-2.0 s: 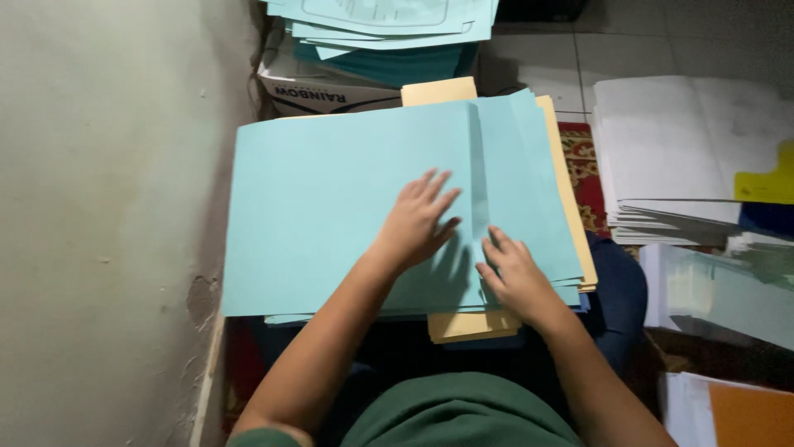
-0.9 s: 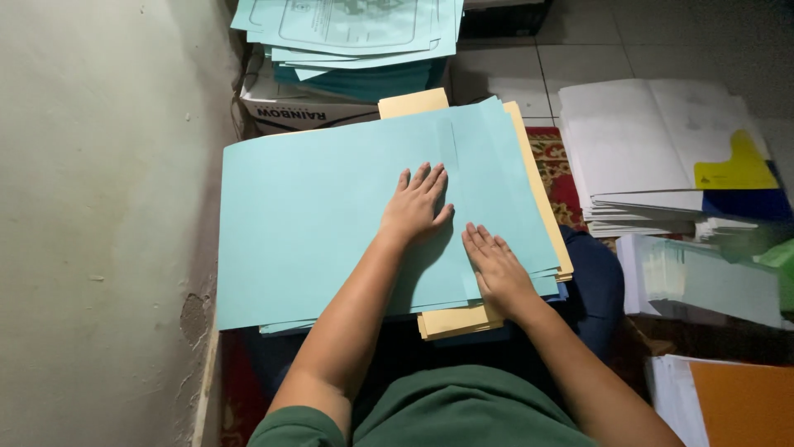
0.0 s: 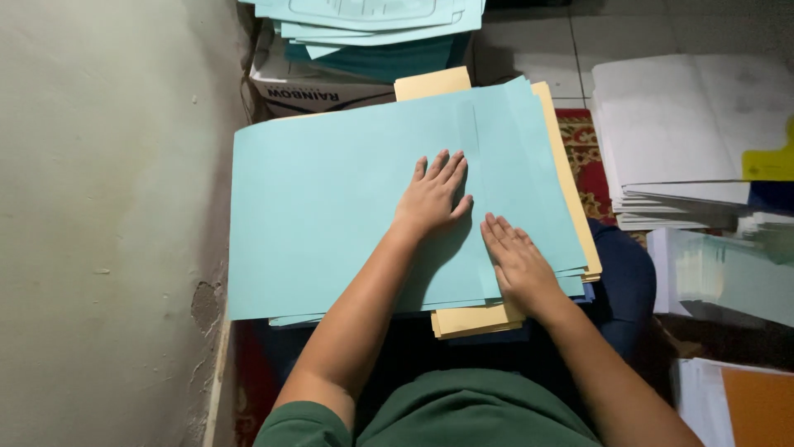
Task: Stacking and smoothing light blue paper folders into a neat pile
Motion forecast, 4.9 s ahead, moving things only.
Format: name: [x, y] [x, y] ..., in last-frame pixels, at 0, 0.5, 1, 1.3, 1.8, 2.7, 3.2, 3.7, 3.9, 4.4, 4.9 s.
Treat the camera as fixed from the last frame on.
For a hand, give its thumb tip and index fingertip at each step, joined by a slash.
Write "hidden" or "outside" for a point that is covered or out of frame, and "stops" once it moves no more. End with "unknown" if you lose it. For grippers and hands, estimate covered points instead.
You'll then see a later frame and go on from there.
left hand: [470, 199]/[465, 163] [468, 195]/[464, 160] [468, 197]/[463, 161] [469, 200]/[463, 163] [479, 153]/[481, 124] [470, 203]/[468, 171] [468, 206]/[464, 171] [482, 181]/[481, 146] [482, 142]/[481, 111] [481, 236]/[485, 200] [462, 270]/[463, 236]
right hand: [500, 266]/[480, 225] [486, 209]/[473, 174] [479, 158]/[466, 130] [481, 160]/[467, 129] [496, 280]/[483, 237] [489, 229]/[476, 193] [478, 157]/[465, 123] [494, 278]/[485, 240] [494, 281]/[487, 240] [494, 268]/[489, 239] [493, 267]/[489, 242]

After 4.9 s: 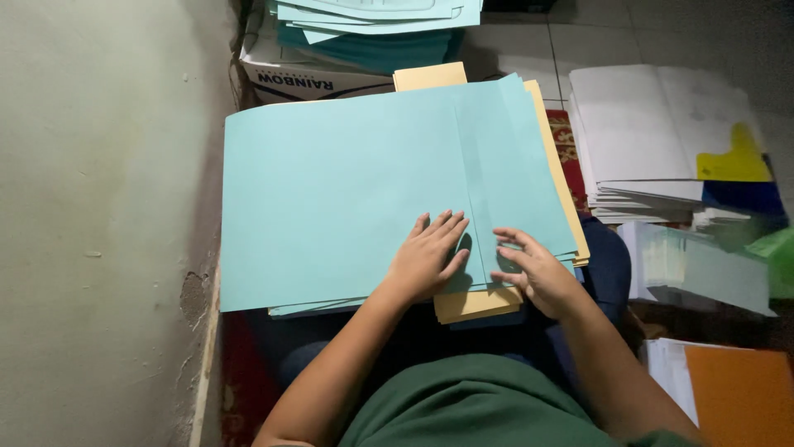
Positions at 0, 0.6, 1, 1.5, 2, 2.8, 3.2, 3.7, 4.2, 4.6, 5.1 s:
light blue paper folder: [352, 199] [365, 198] [454, 207] [388, 222] [407, 206] [401, 201] [405, 202] [407, 198] [405, 202] [406, 207] [402, 197]
left hand: [467, 254]/[468, 221] [435, 240]/[441, 212] [395, 224]/[400, 204] [330, 240]/[322, 226] [345, 225]/[314, 195] [439, 176]/[429, 143] [420, 154]/[405, 125] [368, 221]/[343, 193] [393, 182]/[355, 154] [385, 133]/[364, 110] [387, 235]/[374, 201]
right hand: [500, 249]/[492, 227] [503, 230]/[504, 229] [593, 214]/[583, 212] [492, 267]/[482, 233] [465, 249]/[462, 215] [431, 147]/[430, 115] [437, 170]/[438, 136] [455, 223]/[458, 187] [442, 184]/[446, 152] [413, 127]/[415, 96] [451, 217]/[453, 180]

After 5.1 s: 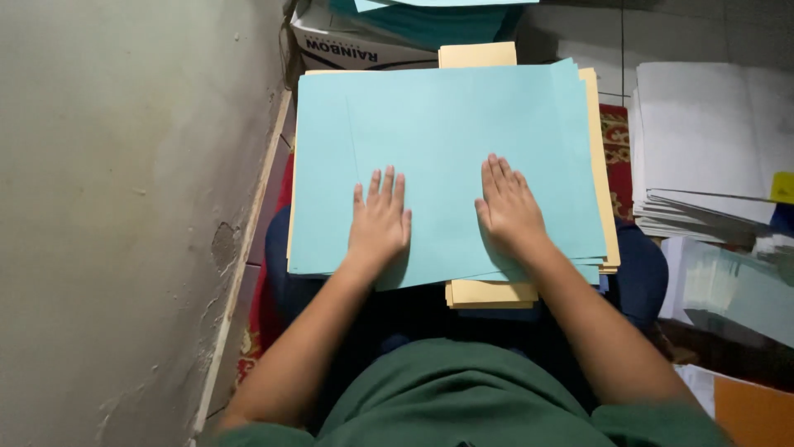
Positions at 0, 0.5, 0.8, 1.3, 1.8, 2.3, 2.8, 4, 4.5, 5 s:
light blue paper folder: [429, 176] [430, 176] [428, 182] [426, 175] [427, 174] [421, 181] [426, 182] [483, 71] [410, 168] [440, 84]
left hand: [408, 212]/[401, 177] [403, 148]/[383, 117] [429, 110]/[432, 84] [380, 132]/[362, 103] [386, 212]/[371, 179] [411, 92]/[397, 67] [397, 100]/[386, 84] [480, 167]/[469, 123] [425, 186]/[422, 202] [420, 172]/[409, 143]
right hand: [477, 203]/[484, 166] [472, 164]/[481, 131] [432, 114]/[440, 81] [467, 148]/[477, 114] [481, 221]/[489, 183] [430, 96]/[443, 66] [449, 135]/[462, 108] [511, 172]/[501, 156] [496, 212]/[504, 188] [527, 175]/[550, 151]

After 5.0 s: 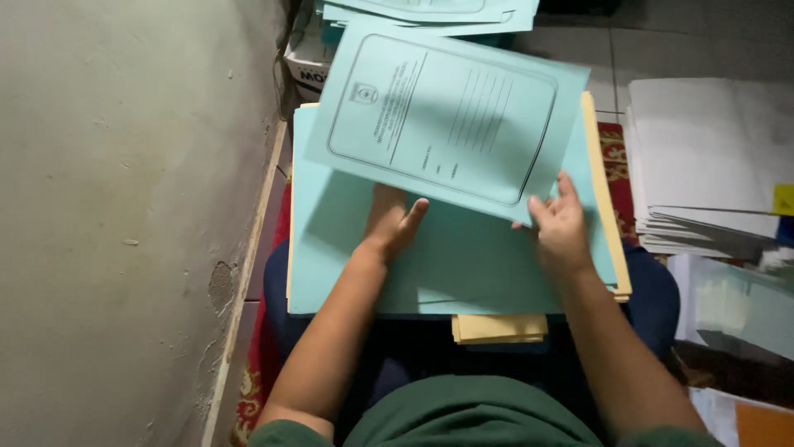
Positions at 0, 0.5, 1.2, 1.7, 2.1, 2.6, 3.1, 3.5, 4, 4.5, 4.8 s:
light blue paper folder: [444, 122] [409, 18] stops
light blue paper folder: [447, 242] [447, 242] [447, 242] [414, 199] [402, 195] [414, 196] [408, 203] [391, 204] [393, 205] [396, 216] [397, 212]
stack of light blue sheets: [453, 248] [453, 248] [453, 248] [425, 205] [423, 207] [437, 209] [566, 181] stops
left hand: [425, 206]/[412, 176] [432, 197]/[427, 178] [430, 201]/[428, 179] [413, 205]/[413, 191] [339, 215]/[334, 205] [314, 221]/[286, 206] [439, 210]/[420, 182] [538, 206]/[543, 172] [533, 193]/[529, 154] stops
right hand: [534, 204]/[555, 178] [504, 16]/outside [576, 224]/[593, 199] [577, 245]/[597, 211] [569, 258]/[561, 227] [590, 237]/[588, 230] [579, 257]/[593, 204] [554, 269]/[535, 232] [556, 248]/[541, 207] [543, 150]/[529, 114] [544, 166]/[533, 133]

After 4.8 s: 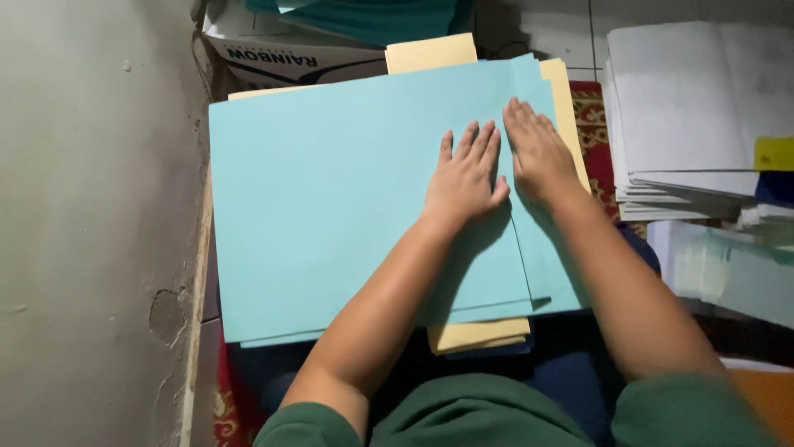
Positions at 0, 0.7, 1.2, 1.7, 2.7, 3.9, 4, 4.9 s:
light blue paper folder: [366, 199] [362, 196] [368, 200] [372, 192] [371, 202] [405, 211] [405, 205] [401, 197]
left hand: [503, 182]/[496, 134] [501, 180]/[491, 132] [509, 189]/[505, 141] [514, 128]/[515, 88] [491, 255]/[513, 218] [338, 236]/[284, 193] [368, 229]/[332, 186] [443, 165]/[436, 128]
right hand: [518, 147]/[504, 109] [510, 123]/[496, 86] [528, 229]/[520, 188] [534, 262]/[528, 215] [523, 249]/[548, 213] [463, 261]/[467, 222] [462, 260]/[465, 217] [439, 133]/[438, 93]

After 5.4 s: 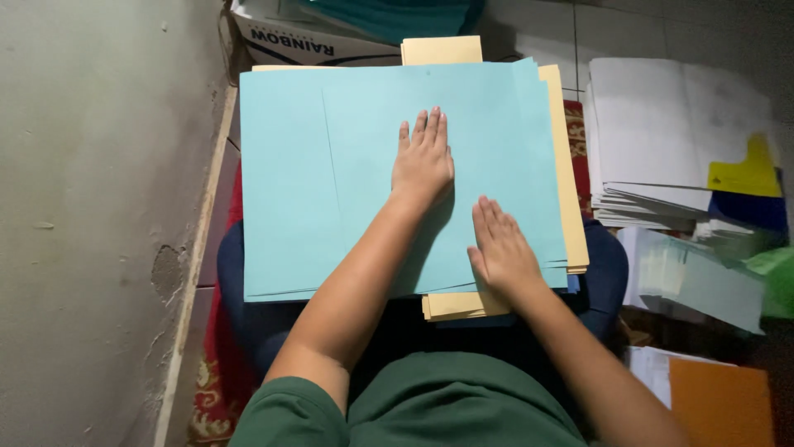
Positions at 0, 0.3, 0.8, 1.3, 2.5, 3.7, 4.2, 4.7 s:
left hand: [446, 150]/[443, 118] [446, 150]/[442, 118] [445, 152]/[440, 119] [440, 148]/[437, 114] [387, 232]/[368, 195] [391, 234]/[372, 195] stops
right hand: [469, 250]/[474, 209] [454, 212]/[463, 167] [451, 148]/[452, 110] [515, 212]/[489, 199] [482, 250]/[465, 202] [496, 277]/[491, 238] [487, 270]/[479, 229] [440, 228]/[451, 191]

